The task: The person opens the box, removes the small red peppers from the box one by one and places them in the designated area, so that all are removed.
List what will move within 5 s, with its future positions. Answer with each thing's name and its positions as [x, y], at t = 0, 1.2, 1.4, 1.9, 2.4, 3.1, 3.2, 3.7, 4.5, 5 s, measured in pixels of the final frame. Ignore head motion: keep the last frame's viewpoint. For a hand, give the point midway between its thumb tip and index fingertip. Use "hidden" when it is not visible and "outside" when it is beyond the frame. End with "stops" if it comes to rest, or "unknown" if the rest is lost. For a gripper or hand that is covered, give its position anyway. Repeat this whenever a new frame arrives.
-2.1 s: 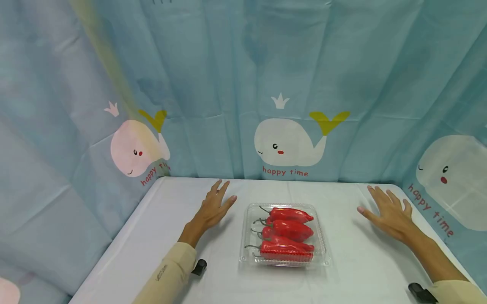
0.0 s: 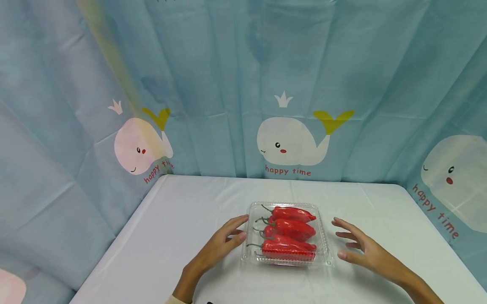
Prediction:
left hand: [242, 226] [244, 240] [244, 241] [243, 242] [242, 244] [241, 242] stops
right hand: [333, 236] [326, 248] stops

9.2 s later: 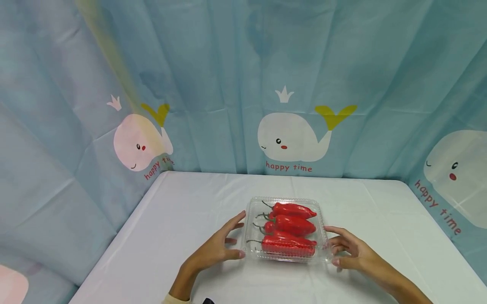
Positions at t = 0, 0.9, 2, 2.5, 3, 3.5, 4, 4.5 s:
clear plastic clamshell box: [286, 229] [287, 224] [286, 217] stops
right hand: [325, 244] [327, 225] [320, 200] [317, 198] [314, 202] stops

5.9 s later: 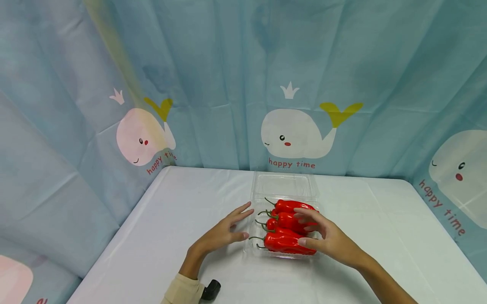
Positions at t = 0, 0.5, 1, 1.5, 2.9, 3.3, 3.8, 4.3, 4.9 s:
red pepper: [288, 241] [288, 241] [288, 241] [289, 241] [289, 237] [294, 230] [304, 219] [313, 212] [324, 206]
right hand: [293, 226] [288, 236] [285, 240] [282, 245] [285, 240] [292, 231] [301, 218] [312, 209] [325, 203]

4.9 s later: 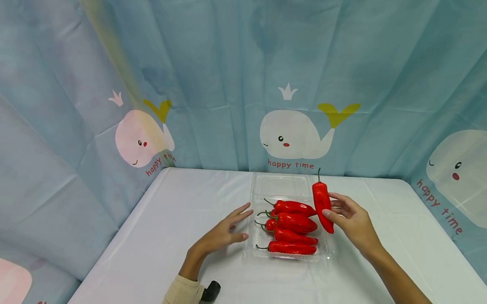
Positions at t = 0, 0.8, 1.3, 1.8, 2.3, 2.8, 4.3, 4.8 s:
red pepper: [323, 206] [334, 205] [339, 208] [342, 212] stops
right hand: [324, 203] [336, 203] [341, 206] [343, 210] [345, 212] [345, 212] [334, 204] [319, 206]

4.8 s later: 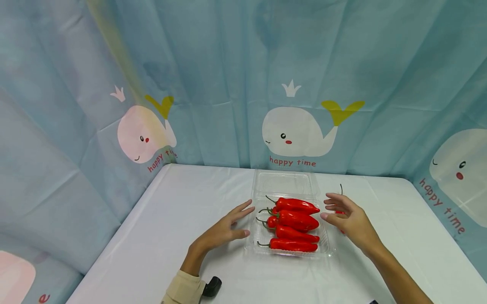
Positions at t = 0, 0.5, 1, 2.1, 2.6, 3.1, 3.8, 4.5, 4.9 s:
right hand: [321, 204] [308, 211] [299, 218] [291, 220] [290, 222] [291, 223] [291, 223] [294, 223] [297, 218]

